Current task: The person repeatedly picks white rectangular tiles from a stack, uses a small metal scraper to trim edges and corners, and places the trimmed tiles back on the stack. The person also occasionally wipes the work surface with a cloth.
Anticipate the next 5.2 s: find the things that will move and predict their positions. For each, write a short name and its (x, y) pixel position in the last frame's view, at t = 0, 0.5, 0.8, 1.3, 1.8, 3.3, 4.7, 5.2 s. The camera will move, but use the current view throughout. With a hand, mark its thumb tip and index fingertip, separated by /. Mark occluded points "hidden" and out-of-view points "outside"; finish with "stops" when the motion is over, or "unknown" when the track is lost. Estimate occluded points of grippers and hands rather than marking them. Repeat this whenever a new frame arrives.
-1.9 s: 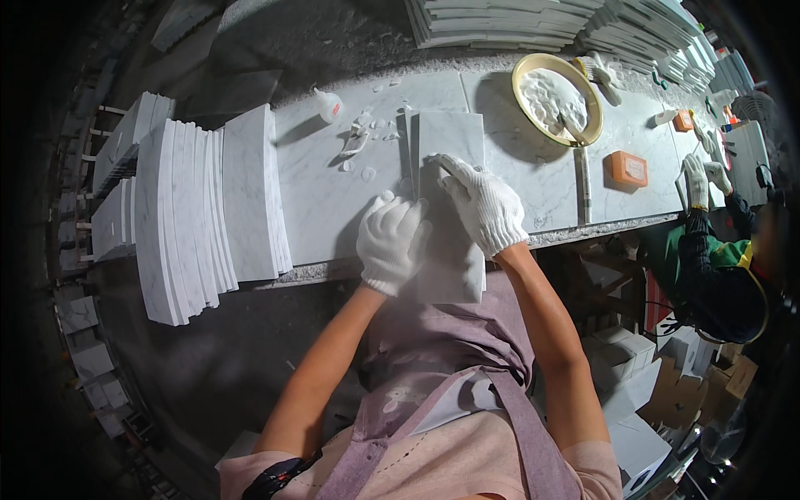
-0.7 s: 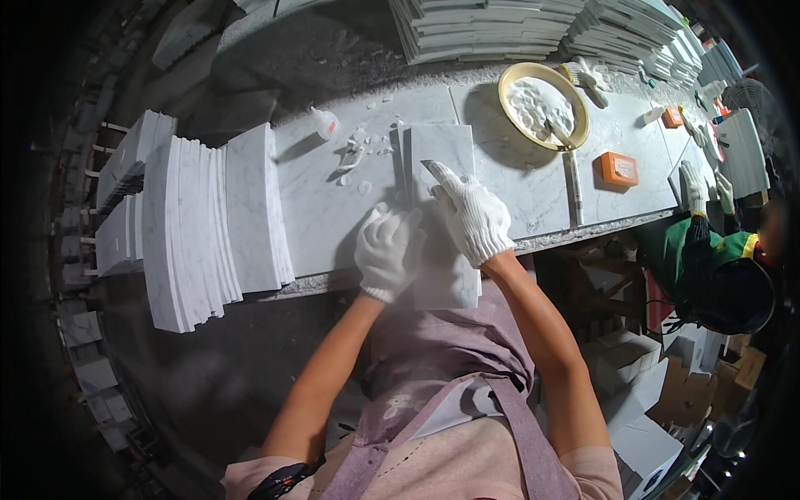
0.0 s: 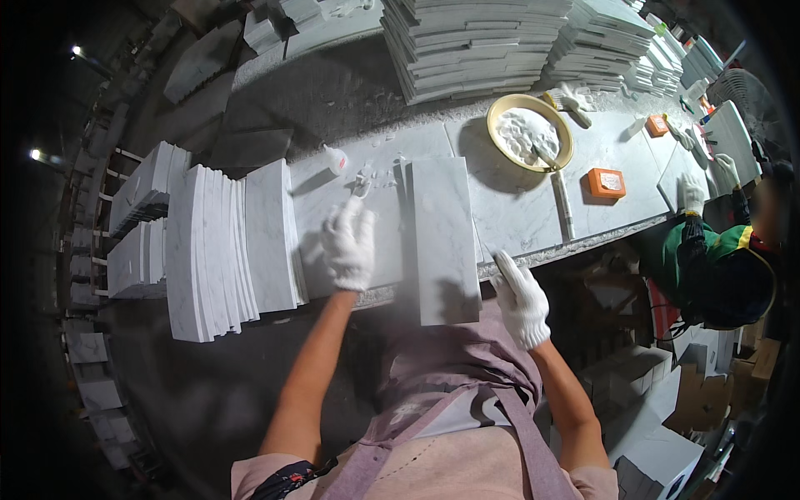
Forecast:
flat metal scraper blade: (496, 257) (528, 297) (526, 291) (527, 290) (526, 290) (525, 289) (528, 287) (531, 286)
small glue bottle with red label: (335, 159) (327, 158) (339, 171) (386, 206) (395, 210) (398, 210) (337, 162) (337, 162)
left hand: (372, 217)/(357, 202) (339, 162)/(322, 164) (352, 178)/(339, 167) (370, 219)/(377, 192) (374, 218)/(385, 196) (374, 216)/(386, 195) (382, 237)/(359, 213) (403, 243)/(391, 224)
right hand: (499, 284)/(497, 251) (520, 319)/(530, 299) (520, 313)/(532, 294) (520, 311)/(530, 295) (520, 311)/(529, 294) (519, 311)/(527, 296) (522, 310)/(535, 291) (524, 309)/(538, 292)

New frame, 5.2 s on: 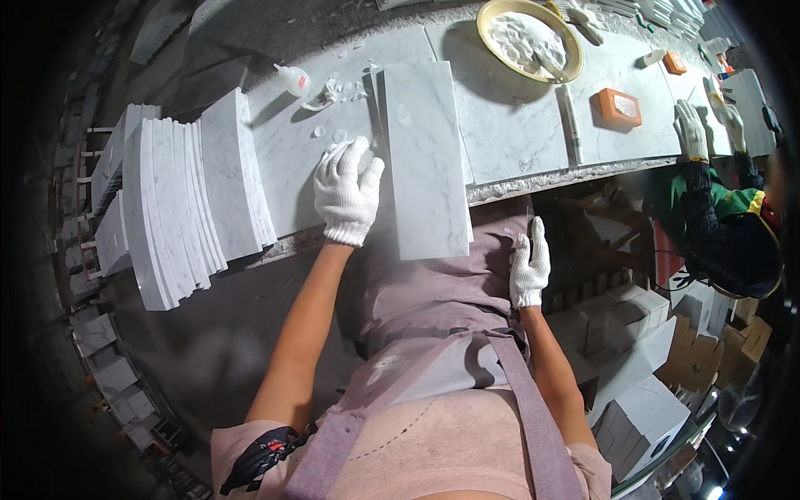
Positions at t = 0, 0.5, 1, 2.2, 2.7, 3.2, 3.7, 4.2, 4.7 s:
left hand: (378, 164)/(362, 142) (376, 163)/(366, 145) (388, 172)/(386, 158) (410, 127)/(394, 90) (412, 136)/(402, 101) (392, 91)/(372, 60) (400, 75)/(382, 57) (378, 88)/(360, 58) (392, 131)/(381, 115)
right hand: (521, 239)/(537, 220) (521, 238)/(537, 219) (521, 237)/(537, 219) (519, 236)/(531, 220) (519, 235)/(534, 217) (519, 235)/(534, 217) (518, 235)/(534, 217) (523, 234)/(534, 215) (531, 223)/(534, 208)

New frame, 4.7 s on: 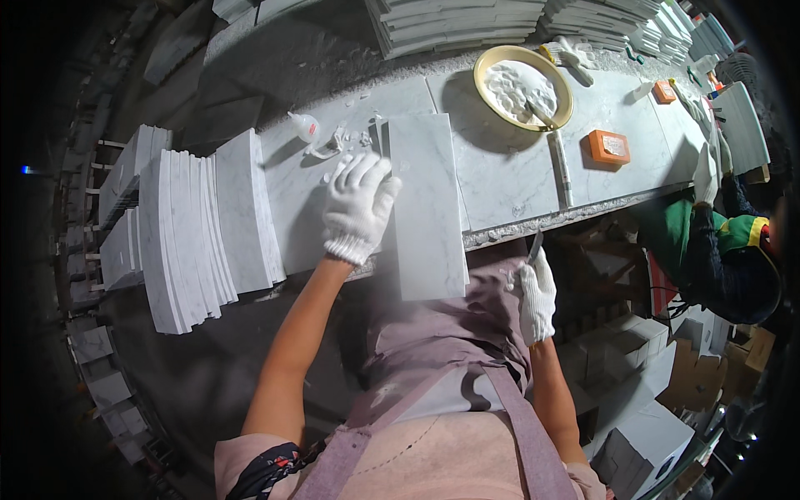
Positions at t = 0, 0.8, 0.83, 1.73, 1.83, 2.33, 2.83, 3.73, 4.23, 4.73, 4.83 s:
flat metal scraper blade: (536, 246) (441, 163) (438, 161) (372, 211) (374, 214) (414, 202) (401, 211) (515, 206) (518, 198) stops
dark metal scraper blade: (541, 114) (541, 114) (541, 114) (541, 114) (541, 114) (541, 114) (540, 107) (536, 199) (512, 201) (524, 198) (506, 209)
left hand: (396, 181)/(386, 166) (382, 207)/(373, 203) (388, 214)/(380, 207) (388, 218)/(374, 239) (388, 224)/(377, 243) (424, 243)/(428, 238) (410, 241)/(410, 244) (510, 218)/(512, 223) stops
right hand: (524, 264)/(528, 249) (459, 195)/(455, 169) (456, 194)/(450, 167) (400, 245)/(401, 208) (403, 247)/(404, 212) (431, 239)/(429, 213) (541, 123)/(553, 113) (539, 216)/(544, 197) (519, 221)/(516, 202) (530, 216)/(523, 198) (529, 218)/(519, 197)

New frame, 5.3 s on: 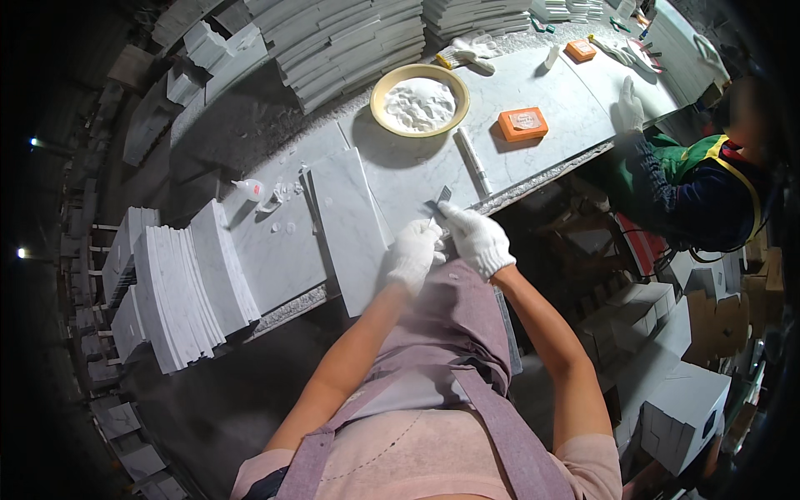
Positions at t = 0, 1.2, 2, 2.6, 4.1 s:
flat metal scraper blade: (441, 201) (426, 214) (447, 211) (450, 208) (387, 116)
dark metal scraper blade: (435, 210) (430, 207) (462, 197) (455, 209) (531, 263)
left hand: (436, 225)/(441, 226) (431, 226)/(430, 225) (431, 215)/(429, 220) (437, 227)/(436, 220) (397, 116)/(367, 121)
right hand: (453, 222)/(440, 209) (446, 220)/(436, 204) (472, 214)/(465, 190) (466, 227)/(461, 207) (537, 277)/(546, 258)

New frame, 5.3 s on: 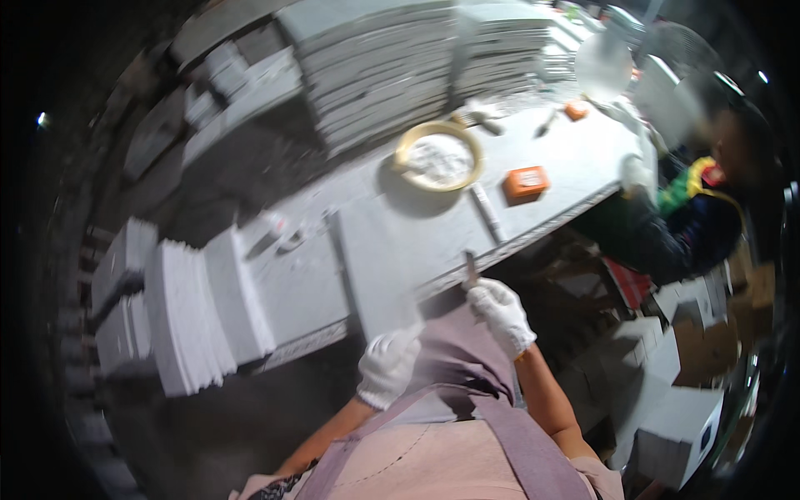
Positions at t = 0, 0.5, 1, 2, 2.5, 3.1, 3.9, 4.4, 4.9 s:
dark metal scraper blade: (471, 269) (374, 231) (356, 232) (350, 233) (351, 235) (344, 244) (349, 245) (463, 310) (448, 302)
left hand: (413, 345)/(414, 331) (367, 319)/(364, 302) (371, 302)/(364, 286) (372, 301)/(367, 287) (371, 301)/(368, 286) (371, 299)/(366, 285) (369, 300)/(365, 286) (360, 301)/(356, 285) (371, 269)/(366, 254)
right hand: (473, 290)/(466, 285) (392, 249)/(386, 229) (371, 247)/(365, 231) (375, 244)/(361, 231) (376, 251)/(362, 236) (371, 256)/(358, 246) (377, 252)/(358, 242) (467, 334)/(458, 332) (450, 320)/(445, 322)

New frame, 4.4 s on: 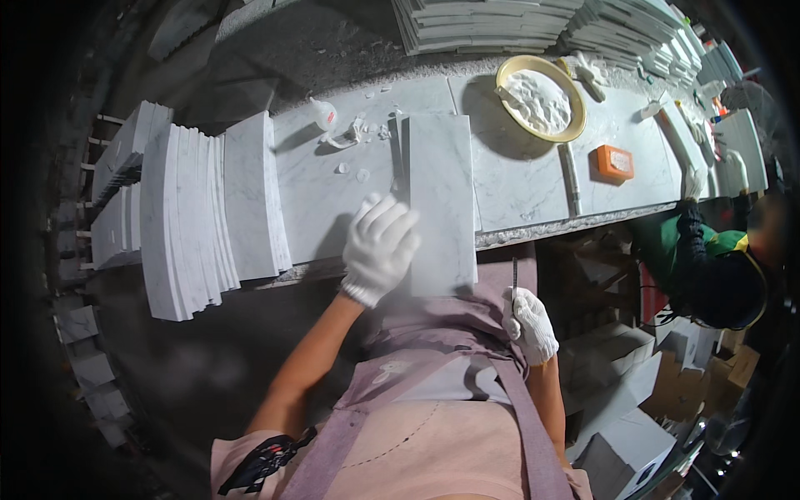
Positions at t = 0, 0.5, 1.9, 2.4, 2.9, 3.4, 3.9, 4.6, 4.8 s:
dark metal scraper blade: (515, 272) (503, 258) (424, 159) (425, 213) (458, 259) (487, 266) (522, 283) (533, 278) (530, 277)
crumpled white cloth scrap: (349, 134) (349, 134) (343, 151) (339, 148) (431, 156) (420, 150) (399, 159) (376, 151) hidden
left hand: (412, 234)/(412, 214) (433, 198)/(431, 178) (327, 167)/(330, 149) (328, 162)/(328, 150) (417, 162)/(411, 161) (409, 158)/(402, 160) (386, 163)/(385, 161) (363, 159)/(360, 139) (446, 183)/(446, 145)
right hand: (513, 300)/(502, 294) (501, 280)/(491, 278) (447, 184)/(434, 164) (446, 222)/(426, 206) (474, 283)/(469, 260) (499, 288)/(495, 264) (531, 314)/(519, 289) (516, 299)/(513, 293) (516, 300)/(512, 295)

